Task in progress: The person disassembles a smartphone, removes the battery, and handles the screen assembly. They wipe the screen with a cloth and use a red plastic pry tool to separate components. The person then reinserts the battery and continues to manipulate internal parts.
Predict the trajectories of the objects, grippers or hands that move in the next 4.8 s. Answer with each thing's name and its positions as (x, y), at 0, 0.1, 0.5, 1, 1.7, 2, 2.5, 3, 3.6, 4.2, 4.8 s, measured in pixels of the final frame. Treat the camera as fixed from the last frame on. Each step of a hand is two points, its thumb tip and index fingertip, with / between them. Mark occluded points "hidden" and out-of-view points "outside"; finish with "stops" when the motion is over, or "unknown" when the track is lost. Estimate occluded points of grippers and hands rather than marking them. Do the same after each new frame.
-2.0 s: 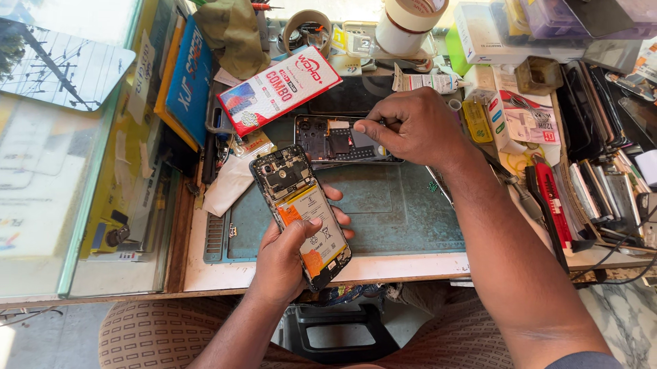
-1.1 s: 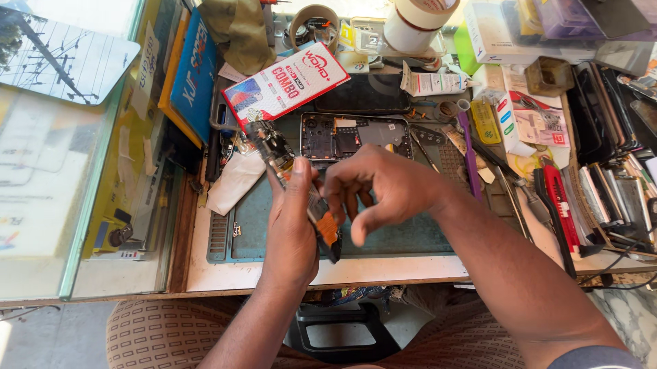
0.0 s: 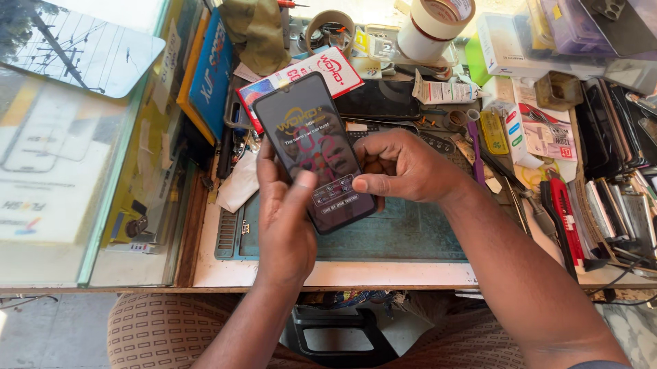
smartphone chassis with circuit board: (314, 154) (310, 161) (301, 170) (302, 175) (293, 176) (290, 177) (286, 174) (287, 176) stops
black phone screen assembly with yellow backing: (314, 154) (310, 161) (301, 170) (302, 175) (293, 176) (290, 177) (286, 174) (287, 176) stops
left hand: (302, 174)/(280, 127) (264, 163)/(300, 129) (248, 167)/(314, 141) (244, 167)/(308, 144) (228, 175)/(304, 148) (229, 177)/(298, 153) (225, 178)/(294, 154) (226, 180)/(296, 158) (227, 181)/(295, 157) (233, 183)/(299, 156) (234, 182)/(303, 154)
right hand: (357, 188)/(346, 182) (355, 190)/(342, 185) (351, 182)/(352, 172) (341, 178)/(318, 130) (349, 184)/(321, 160) (347, 200)/(316, 189) (344, 236)/(308, 233) (351, 220)/(313, 211) (348, 223)/(311, 217) (330, 215)/(292, 187) (336, 198)/(308, 180)

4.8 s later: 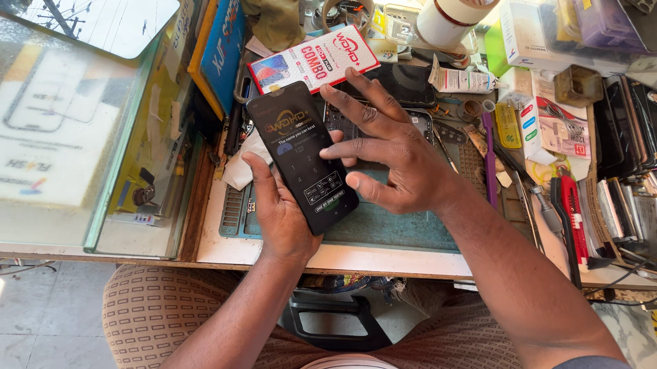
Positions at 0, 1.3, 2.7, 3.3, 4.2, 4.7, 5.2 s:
smartphone chassis with circuit board: (303, 158) (301, 158) (303, 159) (325, 166) (320, 164) (315, 163) (313, 161)
black phone screen assembly with yellow backing: (303, 158) (301, 158) (303, 159) (325, 166) (320, 164) (315, 163) (313, 161)
left hand: (244, 159)/(316, 135) (242, 157)/(316, 133) (244, 158)/(309, 137) (272, 155)/(339, 139) (269, 154)/(334, 146) (260, 154)/(327, 133) (256, 153)/(323, 131)
right hand: (349, 184)/(322, 163) (363, 189)/(337, 180) (336, 216)/(309, 148) (341, 169)/(341, 85) (362, 169)/(341, 164) (374, 167)/(363, 169) (366, 176)/(357, 170)

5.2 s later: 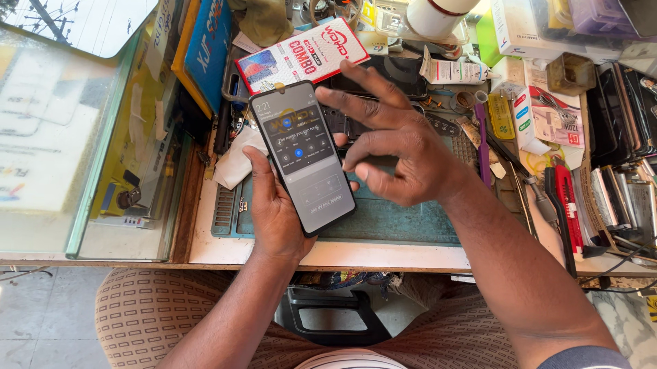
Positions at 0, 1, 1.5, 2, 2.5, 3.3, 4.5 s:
smartphone chassis with circuit board: (303, 159) (294, 148) (311, 108) (333, 167) (345, 175) (346, 175) (332, 167)
white phone battery with orange and yellow tape: hidden hidden (328, 128) (356, 181) (364, 190) (363, 189) (356, 180)
black phone screen assembly with yellow backing: (303, 159) (297, 145) hidden hidden hidden hidden hidden
left hand: (245, 152)/(313, 128) (263, 145)/(314, 121) (307, 139)/(255, 94) (353, 167)/(348, 139) (367, 184)/(367, 174) (368, 186)/(368, 177) (353, 168)/(338, 125)
right hand: (356, 172)/(347, 166) (332, 190)/(329, 137) (360, 157)/(344, 125) (366, 151)/(370, 132) (359, 160)/(365, 150) (363, 162)/(362, 154) (354, 159)/(361, 140)

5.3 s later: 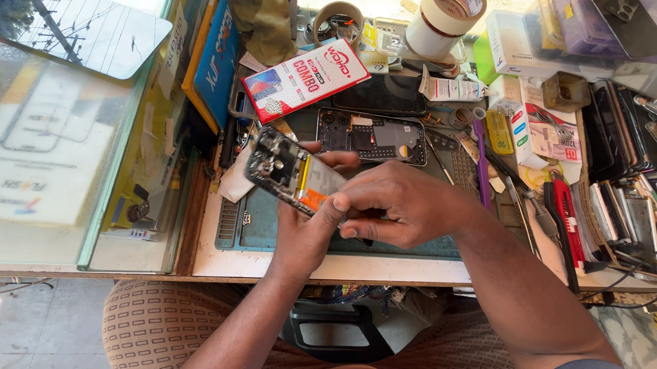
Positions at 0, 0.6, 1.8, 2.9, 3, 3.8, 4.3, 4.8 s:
smartphone chassis with circuit board: (305, 182) (307, 196) (313, 164) (348, 223) (349, 224) (349, 222) (345, 225) (321, 217)
white phone battery with orange and yellow tape: (324, 188) (343, 195) (33, 202) (44, 188) stops
left hand: (344, 199)/(317, 144) (334, 189)/(317, 154) (335, 174)/(331, 157) (373, 246)/(384, 220) (374, 249)/(385, 220) (369, 249)/(375, 234) (373, 243)/(379, 203) (344, 218)/(346, 162)
right hand: (346, 236)/(351, 218) (362, 217)/(386, 209) (62, 218)/(38, 203) (357, 222)/(359, 215) (360, 224)/(360, 216) (363, 219)/(367, 214) (362, 226)/(355, 208) (400, 256)/(388, 244)

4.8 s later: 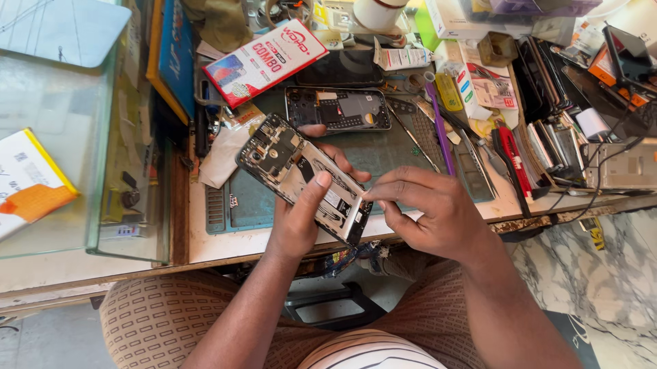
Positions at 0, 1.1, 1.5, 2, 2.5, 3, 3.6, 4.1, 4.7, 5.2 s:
smartphone chassis with circuit board: (304, 180) (306, 178) (302, 177) (305, 176) (309, 177) (362, 178) (395, 181) (404, 192) (411, 195) (436, 204)
left hand: (326, 175)/(318, 128) (312, 155)/(324, 131) (303, 151)/(321, 130) (305, 152)/(323, 129) (317, 161)/(332, 127) (372, 166)/(359, 136) (430, 190)/(375, 125) (448, 208)/(389, 138) (453, 211)/(400, 140) (479, 236)/(454, 130)
right hand: (381, 205)/(369, 194) (364, 219)/(355, 204) (364, 218)/(355, 203) (361, 215)/(355, 200) (372, 191)/(367, 181) (390, 213)/(377, 197) (416, 216)/(394, 180) (426, 217)/(398, 191) (431, 227)/(400, 190) (426, 254)/(407, 190)

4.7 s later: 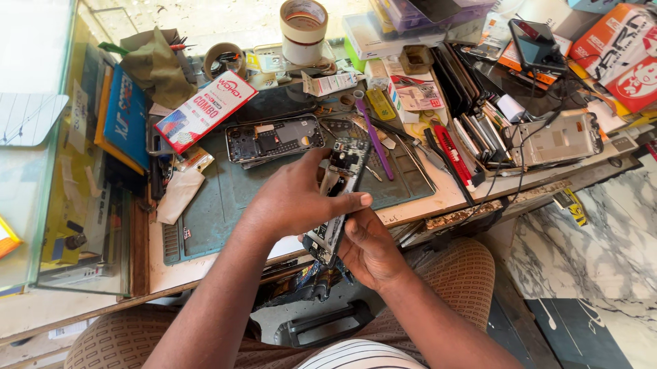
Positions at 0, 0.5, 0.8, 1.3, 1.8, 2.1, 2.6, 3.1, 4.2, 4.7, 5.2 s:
smartphone chassis with circuit board: (337, 197) (348, 199) (314, 260) (327, 347) (331, 348) (334, 348) (340, 349) (339, 345) (346, 270) (319, 249) (272, 198)
black phone screen assembly with yellow backing: hidden hidden (322, 262) (331, 349) (333, 350) (337, 349) (344, 349) (347, 344) (380, 270) (362, 278) (368, 273)
left hand: (367, 203)/(323, 151) (378, 218)/(346, 133) (328, 234)/(328, 203) (327, 321)/(355, 304) (333, 325)/(352, 295) (338, 329)/(355, 295) (347, 335)/(361, 298) (358, 349)/(348, 290) (379, 274)/(325, 215) (349, 239)/(300, 189) (311, 187)/(255, 152)
right hand: (353, 221)/(334, 195) (345, 245)/(337, 194) (343, 267)/(338, 233) (357, 287)/(351, 280) (362, 288)/(358, 281) (366, 289)/(363, 284) (372, 293)/(370, 288) (371, 301)/(362, 269) (373, 326)/(358, 277) (368, 323)/(351, 271) (391, 298)/(339, 265)

